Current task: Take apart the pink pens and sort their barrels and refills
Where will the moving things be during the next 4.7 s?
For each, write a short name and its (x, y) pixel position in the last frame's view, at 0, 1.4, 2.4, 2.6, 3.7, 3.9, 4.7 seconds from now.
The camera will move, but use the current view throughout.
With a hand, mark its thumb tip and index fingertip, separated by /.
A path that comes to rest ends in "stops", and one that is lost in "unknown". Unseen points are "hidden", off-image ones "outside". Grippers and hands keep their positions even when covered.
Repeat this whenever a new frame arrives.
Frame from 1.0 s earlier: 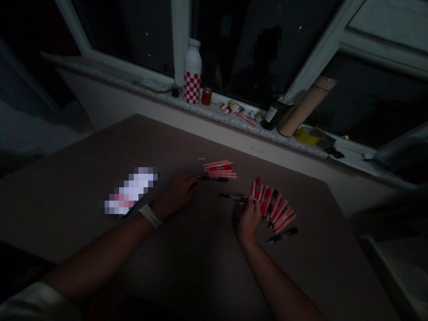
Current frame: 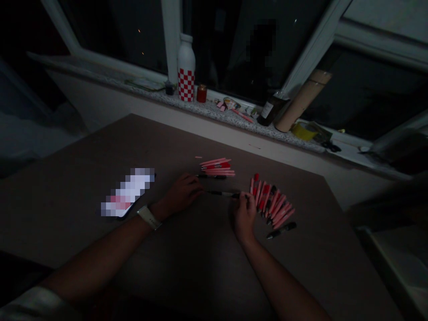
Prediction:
black pen with clear barrel: (224, 193) (221, 197) (220, 198) (220, 199) (219, 200) (217, 200) (220, 196)
left hand: (203, 192)/(204, 191) (206, 200)/(207, 197) (206, 201)/(207, 200) (206, 204)/(207, 202) (206, 192)/(202, 200) (206, 188)/(199, 199) (211, 193)/(212, 189)
right hand: (243, 194)/(240, 195) (236, 194)/(234, 195) (225, 198)/(225, 193) (221, 200)/(221, 197) (223, 199)/(217, 205) (219, 202)/(216, 201) (222, 197)/(223, 196)

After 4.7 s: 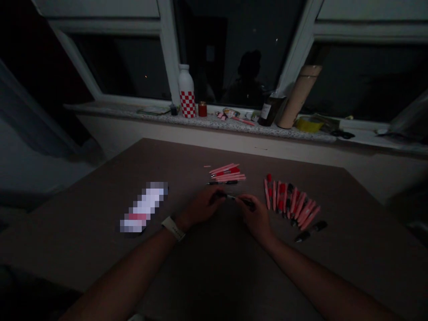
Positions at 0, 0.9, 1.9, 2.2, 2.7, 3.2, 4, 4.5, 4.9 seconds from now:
left hand: (224, 196)/(226, 193) (225, 195)/(223, 198) (227, 199)/(225, 198) (222, 191)/(219, 200) (225, 197)/(227, 200) (227, 204)/(229, 203) (227, 207)/(228, 205) (227, 202)/(229, 202) (225, 202)/(229, 198)
right hand: (237, 199)/(237, 199) (235, 203)/(234, 198) (236, 203)/(234, 199) (239, 202)/(237, 198) (241, 199)/(241, 196) (237, 202)/(239, 196) (233, 202)/(234, 200) (247, 194)/(247, 193) (248, 192)/(249, 196)

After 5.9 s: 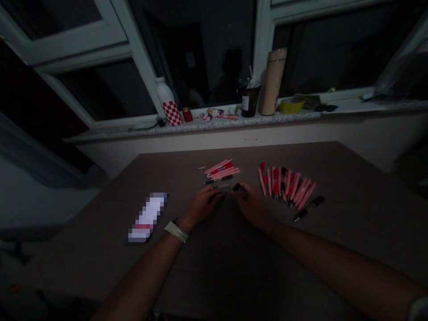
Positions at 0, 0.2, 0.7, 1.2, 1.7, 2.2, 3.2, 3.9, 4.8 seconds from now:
black pen with clear barrel: (228, 193) (227, 194) (239, 194) (237, 196) (237, 195) (237, 197) (245, 195) (252, 196) (250, 195)
left hand: (220, 196)/(224, 194) (220, 196)/(224, 194) (219, 196)/(217, 197) (218, 198)/(218, 197) (220, 200)/(222, 197) (220, 200)/(220, 198) (215, 197)/(217, 194) (205, 191)/(207, 189) (211, 194)/(220, 192)
right hand: (234, 192)/(233, 189) (233, 193)/(232, 190) (232, 194)/(232, 190) (229, 196)/(230, 192) (229, 196)/(231, 192) (230, 197)/(231, 192) (239, 195)/(244, 188) (244, 192)/(245, 192) (244, 192)/(243, 192)

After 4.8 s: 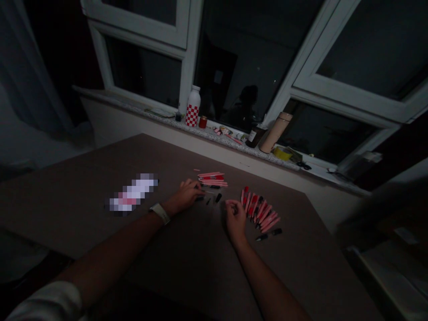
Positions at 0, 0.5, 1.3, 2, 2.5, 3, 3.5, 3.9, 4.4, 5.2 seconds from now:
black pen with clear barrel: (231, 207) (233, 206) (217, 211) (219, 213) (222, 211) (228, 209) (229, 201) (230, 204) (232, 205) (236, 210)
thin pen refill: (207, 193) (207, 193) (207, 193) (207, 193) (207, 193) (207, 193) (207, 193) (207, 191) (205, 192) (204, 185)
left hand: (199, 194)/(206, 196) (200, 196)/(201, 196) (210, 208)/(209, 205) (204, 193)/(203, 193) (191, 190)/(190, 189) (203, 198)/(203, 194) (211, 202)/(212, 191) (196, 189)/(198, 186) (196, 191)/(195, 190) (200, 184)/(201, 183)
right hand: (228, 202)/(227, 203) (229, 202)/(228, 203) (214, 209)/(210, 215) (214, 210)/(210, 210) (217, 208)/(214, 206) (224, 204)/(220, 209) (233, 200)/(227, 200) (235, 200)/(230, 204) (235, 201)/(231, 204) (236, 205)/(232, 206)

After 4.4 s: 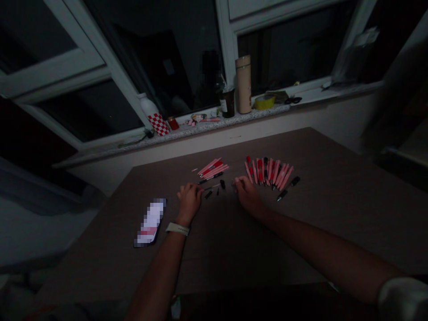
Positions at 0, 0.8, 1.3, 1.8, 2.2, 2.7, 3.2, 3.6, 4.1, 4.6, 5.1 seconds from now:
black pen with clear barrel: (237, 185) (241, 188) (231, 194) (230, 195) (229, 194) (228, 197) (238, 189) (230, 189) (227, 201) (228, 194) (233, 191)
thin pen refill: (211, 186) (202, 182) (202, 187) (203, 188) (200, 189) (206, 189) (202, 188) (212, 194) (210, 195) (224, 187) (229, 184)
left hand: (202, 190)/(201, 190) (197, 185)/(199, 182) (215, 192)/(210, 191) (215, 193)/(211, 192) (213, 192)/(209, 192) (220, 196)/(217, 195) (209, 188)/(210, 185) (214, 195)/(220, 190) (212, 193)/(210, 183) (192, 190)/(195, 188) (196, 194)/(195, 195)
right hand: (237, 180)/(236, 184) (238, 185)/(235, 186) (228, 195)/(225, 193) (226, 196)/(223, 195) (225, 196)/(223, 196) (224, 198)/(222, 199) (231, 186)/(232, 187) (228, 190)/(231, 188) (222, 203)/(223, 202) (225, 195)/(229, 193) (228, 191)/(233, 189)

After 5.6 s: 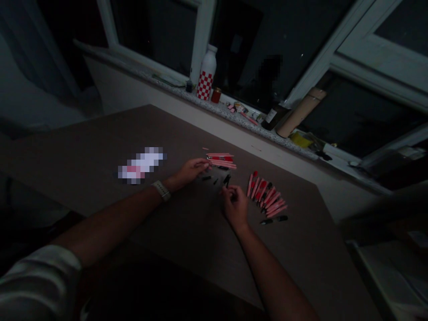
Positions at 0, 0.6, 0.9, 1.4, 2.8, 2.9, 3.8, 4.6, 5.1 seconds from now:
black pen with clear barrel: (229, 191) (223, 192) stops
thin pen refill: (228, 181) (217, 179) (217, 179) (215, 178) (216, 177) (215, 176) (216, 175) (212, 171) (206, 173)
left hand: (209, 166)/(213, 165) (214, 170)/(217, 171) (216, 173)/(218, 173) (217, 178)/(217, 177) (220, 180)/(218, 185) (219, 178)/(217, 183) (220, 178)/(218, 183) (216, 167)/(217, 172) (207, 176)/(208, 179)
right hand: (224, 189)/(226, 189) (218, 192)/(218, 193) (219, 193)/(218, 194) (221, 192)/(217, 193) (219, 192)/(217, 190) (219, 191)/(217, 190) (215, 193)/(213, 196) (215, 193)/(213, 194) (216, 192)/(214, 193)

